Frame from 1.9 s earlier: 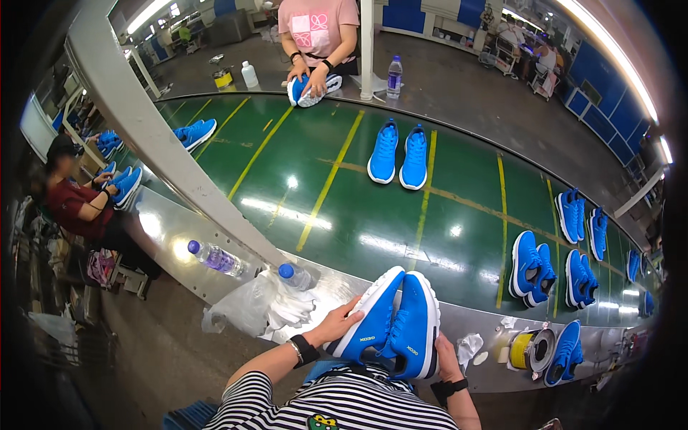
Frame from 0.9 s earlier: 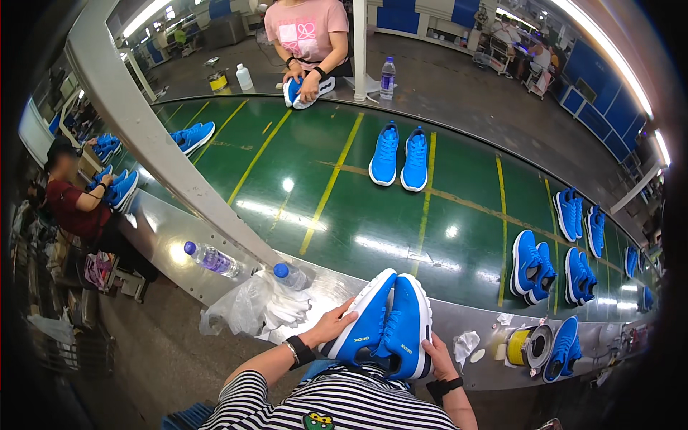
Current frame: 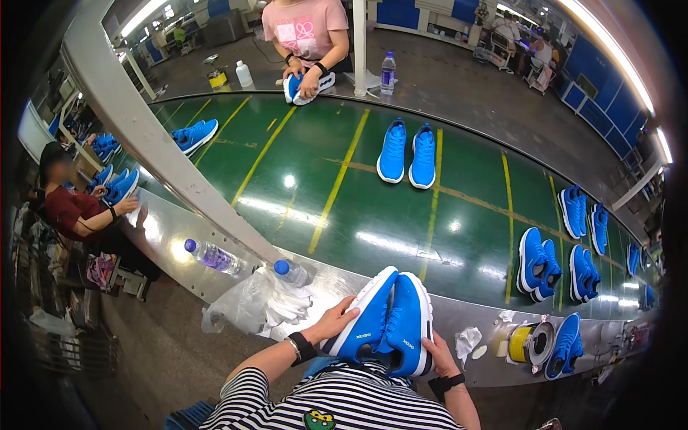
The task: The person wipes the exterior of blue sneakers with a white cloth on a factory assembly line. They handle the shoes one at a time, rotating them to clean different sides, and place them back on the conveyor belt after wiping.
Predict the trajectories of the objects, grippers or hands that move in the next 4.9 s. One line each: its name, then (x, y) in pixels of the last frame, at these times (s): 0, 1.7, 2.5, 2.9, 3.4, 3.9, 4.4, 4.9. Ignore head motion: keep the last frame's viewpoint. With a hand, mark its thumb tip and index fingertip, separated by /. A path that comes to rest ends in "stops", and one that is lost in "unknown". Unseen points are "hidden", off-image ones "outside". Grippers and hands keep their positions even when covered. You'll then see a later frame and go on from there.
blue sneaker with white sole: (363, 315) (359, 316) (378, 293) (380, 289) (392, 279) (390, 302) (394, 295) (380, 299)
blue sneaker with white sole: (410, 325) (402, 321) (437, 303) (444, 299) (441, 292) (430, 310) (451, 312) (451, 312)
left hand: (359, 310)/(355, 297) (352, 312)/(355, 307) (364, 281)/(370, 288) (365, 274)/(377, 284) (375, 272)/(397, 273) (372, 295)/(387, 298) (385, 294)/(391, 292) (374, 296)/(381, 294)
right hand: (422, 339)/(419, 328) (420, 337)/(413, 332) (458, 311)/(444, 310) (464, 303)/(447, 298) (456, 293)/(433, 284) (439, 323)/(426, 318) (451, 333)/(454, 327) (471, 337)/(476, 334)

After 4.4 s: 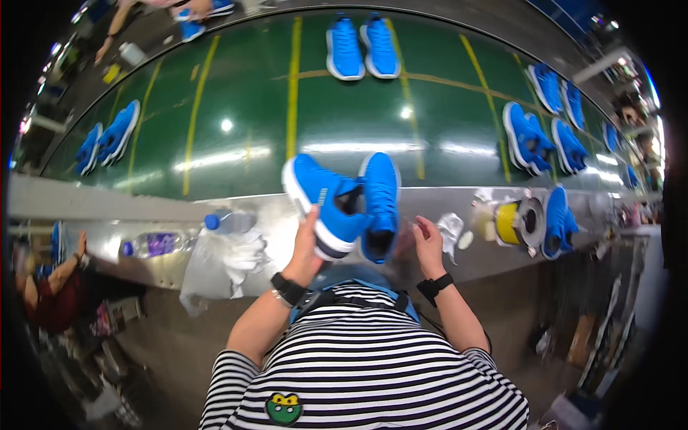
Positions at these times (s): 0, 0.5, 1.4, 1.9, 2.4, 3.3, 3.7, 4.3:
blue sneaker with white sole: (326, 204) (312, 214) (326, 219) (343, 222) (340, 224) (337, 229) (343, 229) (345, 231)
white wiping cloth: (450, 231) (438, 229) (516, 220) (530, 215) (409, 264) (364, 276) (378, 257) (378, 260)
left hand: (313, 207)/(323, 201) (302, 213)/(313, 208) (312, 219)/(319, 212) (332, 230)/(335, 217) (338, 233)/(329, 216) (320, 239)/(332, 232) (329, 234)/(337, 227) (332, 234)/(340, 227)
right hand: (413, 225)/(414, 217) (439, 223)/(443, 218) (519, 219)/(519, 217) (533, 216)/(532, 213) (408, 260)/(409, 251) (359, 275)/(360, 269) (365, 259)/(371, 256) (367, 258)/(368, 250)

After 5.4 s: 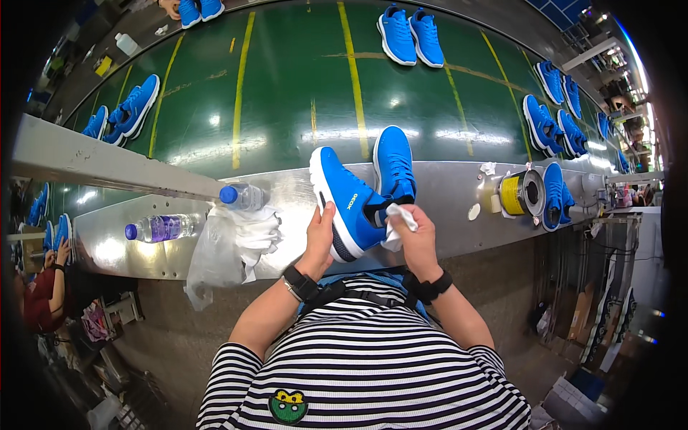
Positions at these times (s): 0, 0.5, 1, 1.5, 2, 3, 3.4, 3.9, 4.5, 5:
blue sneaker with white sole: (344, 202) (338, 199) (342, 191) (348, 190) (322, 178) (337, 176) (349, 189) (349, 189) (333, 203) (350, 189)
blue sneaker with white sole: (394, 170) (394, 170) (394, 170) (402, 173) (406, 164) (406, 156) (418, 176) (421, 180) (420, 187) (424, 185)
white wiping cloth: (399, 223) (393, 207) (482, 193) (482, 199) (482, 199) (482, 199) (482, 199) (482, 199) (482, 199) (469, 205)
left hand: (330, 203)/(337, 197) (321, 200)/(335, 198) (328, 203)/(327, 200) (345, 215)/(334, 194) (319, 211)/(319, 200) (341, 214)/(313, 174) (346, 229)/(319, 190) (348, 231)/(325, 192) (326, 235)/(310, 205) (411, 209)/(384, 173)
right hand: (391, 217)/(391, 213) (392, 196)/(396, 197) (468, 203)/(486, 179) (404, 210)/(400, 194) (413, 202)/(408, 183) (409, 216)/(434, 174) (411, 228)/(440, 190) (411, 234)/(441, 199) (410, 225)/(422, 204) (471, 195)/(474, 189)

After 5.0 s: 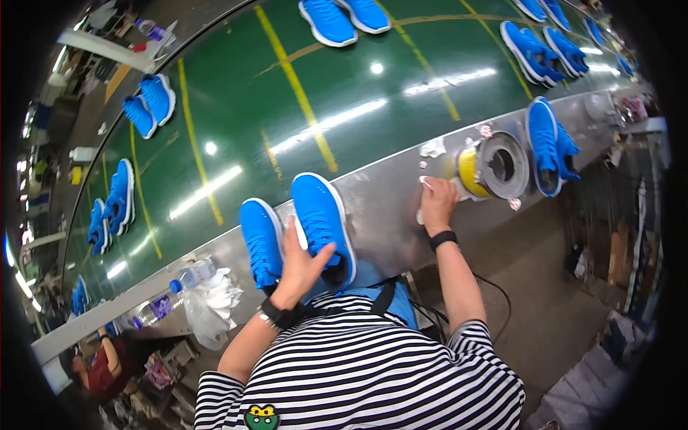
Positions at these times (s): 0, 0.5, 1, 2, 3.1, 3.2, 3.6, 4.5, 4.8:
blue sneaker with white sole: (261, 242) (261, 242) (261, 242) (261, 242) (271, 220) (281, 197) (289, 110) (312, 102) (312, 102)
blue sneaker with white sole: (323, 227) (319, 227) (319, 225) (324, 231) (309, 206) (319, 183) (327, 93) (355, 89) (355, 89)
white wiping cloth: (425, 199) (338, 211) (335, 216) (414, 193) stops
left hand: (329, 248)/(290, 219) (334, 247)/(297, 227) (336, 249)/(297, 227) (264, 292)/(244, 266) (259, 217)/(271, 224) (270, 200)/(280, 204) (278, 136)/(274, 133) (347, 238)/(348, 215) (531, 247)/(524, 210)
right hand: (423, 187)/(425, 179) (332, 212)/(333, 208) (336, 220)/(330, 217) (350, 267)/(358, 225) (337, 196)/(332, 202) (344, 180)/(340, 182) (322, 117)/(335, 100) (533, 224)/(528, 229) (571, 175)/(571, 178)

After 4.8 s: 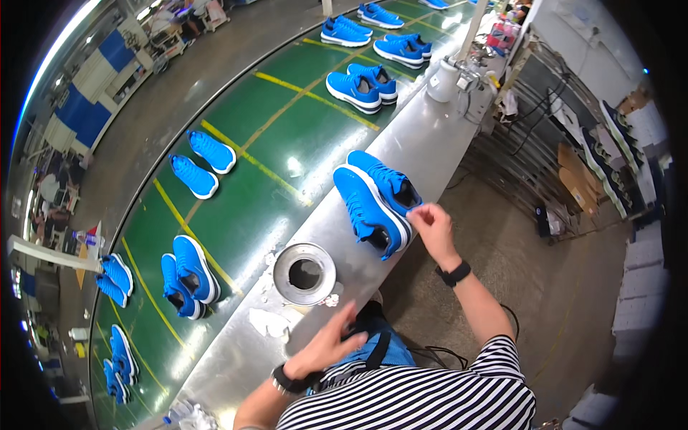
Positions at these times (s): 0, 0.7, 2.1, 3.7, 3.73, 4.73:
blue sneaker with white sole: (370, 212) (354, 230) (215, 398) (208, 408) stops
blue sneaker with white sole: (387, 181) (389, 183) (223, 372) (236, 364) stops
white wiping cloth: hidden hidden hidden outside outside (197, 422)
left hand: (362, 336)/(349, 300) (342, 239)/(331, 228) (224, 404)/(221, 400) outside outside (183, 407)/(164, 403)
right hand: (409, 216)/(416, 216) (410, 193)/(403, 186) (230, 390)/(222, 386) outside outside (194, 424)/(193, 416)

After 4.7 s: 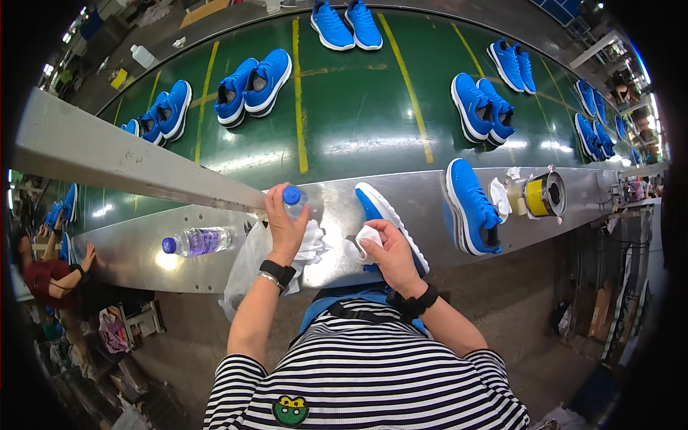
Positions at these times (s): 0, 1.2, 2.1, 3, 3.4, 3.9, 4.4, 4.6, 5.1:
blue sneaker with white sole: (391, 226) (391, 226) (386, 232) (402, 238) stops
white wiping cloth: (368, 240) (339, 234) (423, 243) (417, 238) stops
left hand: (306, 208)/(286, 182) (308, 224)/(338, 212) (370, 249)/(341, 226) (394, 239)/(366, 212) stops
right hand: (364, 239)/(363, 228) (335, 228)/(332, 225) (415, 233)/(413, 232) (411, 238)/(410, 233) (408, 237)/(411, 233) (407, 239)/(410, 238) stops

